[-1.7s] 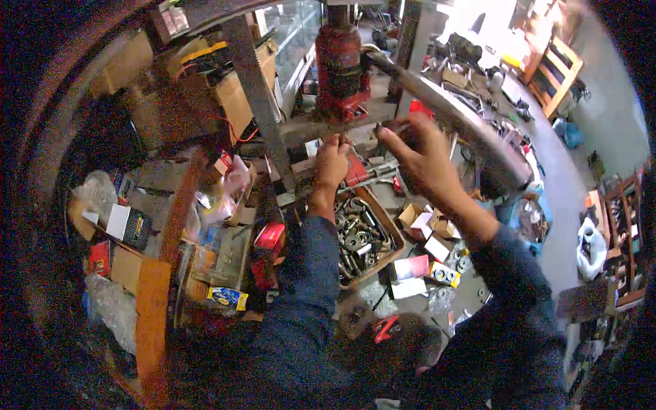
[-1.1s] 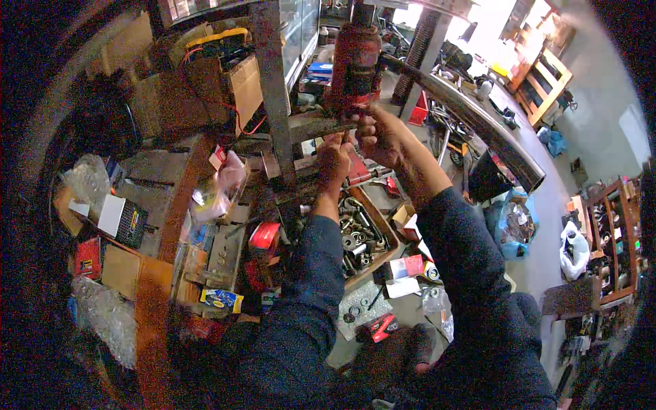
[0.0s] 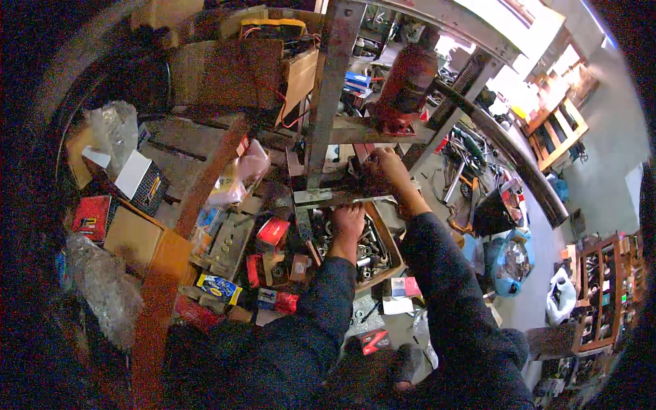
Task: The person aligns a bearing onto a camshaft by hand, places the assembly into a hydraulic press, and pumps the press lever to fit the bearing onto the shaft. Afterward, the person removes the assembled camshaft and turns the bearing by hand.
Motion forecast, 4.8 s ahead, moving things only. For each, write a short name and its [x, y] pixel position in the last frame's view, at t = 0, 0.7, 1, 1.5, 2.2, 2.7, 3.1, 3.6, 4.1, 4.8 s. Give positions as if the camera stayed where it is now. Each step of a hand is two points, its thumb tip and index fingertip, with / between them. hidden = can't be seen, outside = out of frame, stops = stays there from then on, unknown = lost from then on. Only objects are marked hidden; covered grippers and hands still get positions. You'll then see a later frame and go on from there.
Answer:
steel camshaft with bearing: [372, 160] [395, 161] [411, 176] [468, 243] [493, 261] [493, 264] [492, 262] [492, 266] [491, 260] [500, 246]
left hand: [360, 210]/[356, 201] [342, 200]/[348, 200] [411, 183]/[404, 167] [470, 259]/[471, 237] [493, 276]/[502, 256] [494, 279]/[500, 258] [494, 276]/[498, 255] [495, 276]/[495, 256] [494, 270]/[496, 248] [496, 244]/[494, 234]
right hand: [368, 163]/[374, 154] [396, 157]/[398, 151] [430, 174]/[422, 170] [472, 264]/[484, 236] [495, 275]/[504, 253] [492, 280]/[502, 258] [491, 278]/[503, 255] [493, 282]/[504, 261] [493, 275]/[506, 246] [515, 252]/[509, 235]

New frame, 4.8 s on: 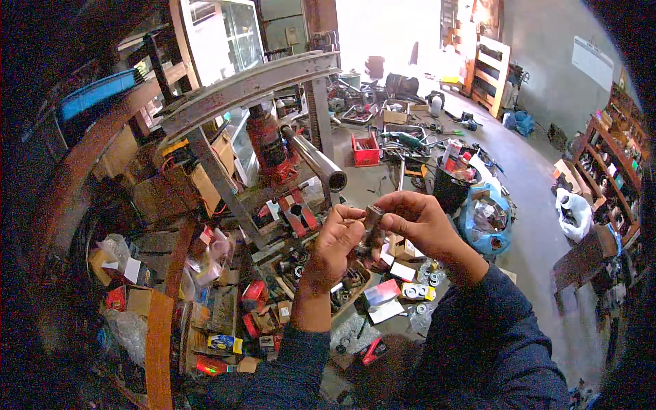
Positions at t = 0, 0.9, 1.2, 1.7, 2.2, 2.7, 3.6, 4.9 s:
steel camshaft with bearing: [369, 223] [348, 217] [342, 218] [336, 220] [273, 211] [280, 207] [282, 205] [295, 202]
left hand: [359, 224]/[364, 216] [334, 210]/[346, 206] [330, 206]/[355, 207] [342, 229]/[345, 217] [277, 215]/[277, 209] [280, 208]/[281, 205] [285, 205]/[280, 200] [300, 206]/[295, 197]
right hand: [384, 221]/[376, 209] [378, 214]/[375, 204] [375, 217]/[373, 209] [374, 221]/[371, 215] [365, 248]/[365, 238] [355, 246]/[355, 236] [291, 225]/[313, 211] [312, 220]/[314, 197]

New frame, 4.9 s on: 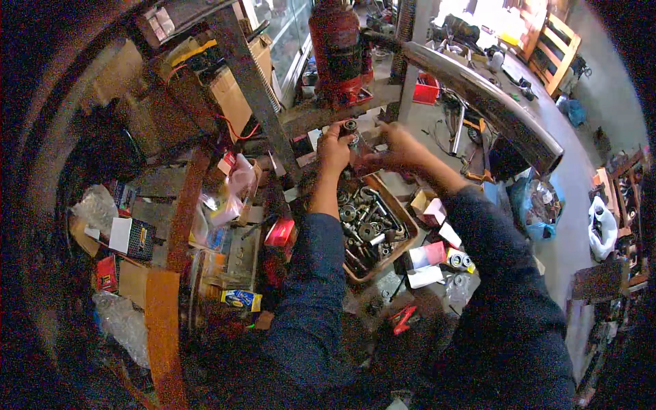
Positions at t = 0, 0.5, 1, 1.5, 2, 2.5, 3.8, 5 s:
steel pipe press lever: [482, 94] [482, 94] [482, 94] [482, 94] [482, 94] [482, 94] [482, 94] [425, 11]
round metal spacer ring: hidden hidden hidden hidden [339, 208] [337, 144] [351, 123] [352, 124]
left hand: [351, 137]/[347, 125] [352, 135]/[339, 123] [354, 226]/[359, 222] [368, 216]/[368, 210] [349, 209]/[340, 207] [350, 153]/[331, 147] [367, 127]/[341, 116] [277, 119]/[267, 118]
right hand: [370, 158]/[376, 130] [503, 170]/[558, 78] [464, 224]/[457, 196] [470, 230]/[462, 204] [468, 235]/[458, 213] [465, 236]/[454, 203] [493, 155]/[537, 83] [476, 78]/[475, 60]

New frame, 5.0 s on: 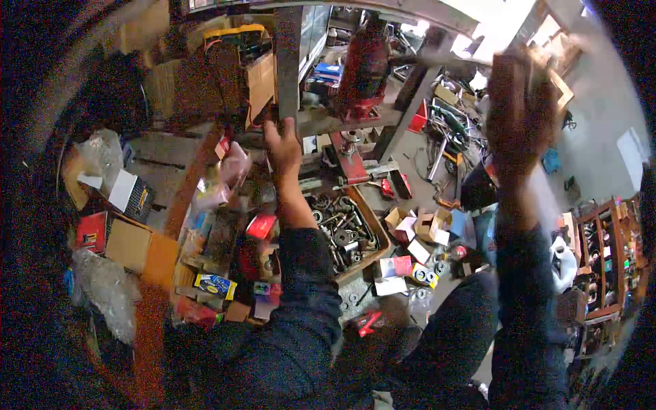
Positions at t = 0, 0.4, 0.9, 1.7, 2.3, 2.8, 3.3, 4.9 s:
steel pipe press lever: [451, 61] [452, 18] [445, 35] [413, 148] [445, 59] [448, 52] [453, 50] [452, 59]
right hand: [477, 123]/[480, 111] [494, 10]/[499, 7] [501, 29]/[496, 18] [420, 210]/[432, 195] [479, 84]/[489, 75] [483, 81]/[491, 84] [489, 81]/[493, 70] [489, 82]/[486, 68]

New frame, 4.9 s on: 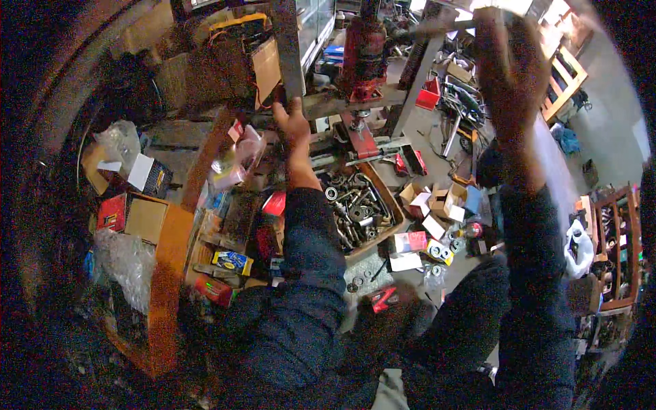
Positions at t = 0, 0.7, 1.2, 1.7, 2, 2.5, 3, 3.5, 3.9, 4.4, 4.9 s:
steel pipe press lever: [441, 28] [409, 132] [405, 129] [404, 127] [441, 31] [452, 44] [440, 33] [438, 47] [422, 106] [441, 113] [441, 113]
left hand: [298, 97]/[286, 95] [296, 94]/[286, 94] [319, 114]/[308, 114] [365, 124]/[356, 115] [362, 122]/[355, 116] [362, 123]/[355, 117] [362, 123]/[355, 115] [361, 122]/[353, 113] [361, 122]/[355, 116] [360, 121]/[354, 113] [366, 125]/[358, 121]
right hand: [480, 48]/[475, 34] [413, 189]/[419, 176] [411, 192]/[414, 178] [410, 191]/[417, 178] [472, 42]/[476, 30] [483, 72]/[490, 57] [489, 55]/[481, 33] [484, 67]/[474, 41] [430, 155]/[439, 145] [375, 98]/[368, 114] [362, 102]/[365, 101]

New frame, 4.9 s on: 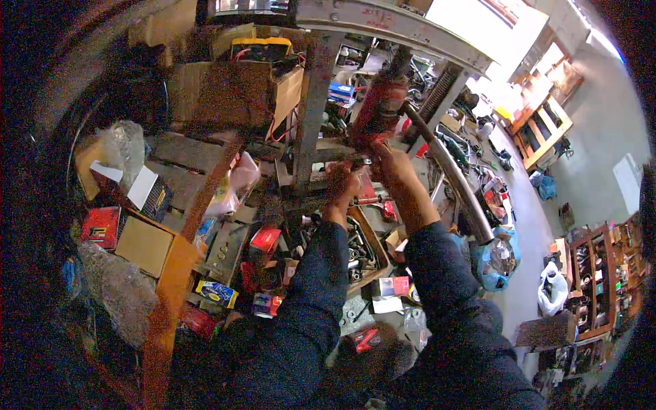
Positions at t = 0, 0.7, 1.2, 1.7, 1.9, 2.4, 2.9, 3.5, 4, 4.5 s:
steel camshaft with bearing: [357, 167] [368, 177] [392, 188] [403, 207] [434, 237] [459, 253] [475, 254] [475, 257] [479, 254] [479, 253]
round metal spacer ring: [362, 161] [378, 172] [359, 267] [352, 277] stops
left hand: [363, 170]/[356, 164] [362, 177]/[367, 167] [392, 197]/[393, 177] [413, 226]/[417, 202] [434, 246]/[440, 225] [459, 270]/[458, 239] [464, 259]/[469, 240] [465, 257]/[464, 241] [472, 251]/[464, 247] [470, 242]/[461, 245]
right hand: [369, 149]/[371, 148] [378, 176]/[384, 170] [354, 262]/[362, 260] [394, 221]/[388, 211] [444, 244]/[437, 225] [463, 259]/[461, 241] [470, 265]/[475, 246] [469, 270]/[482, 251] stops

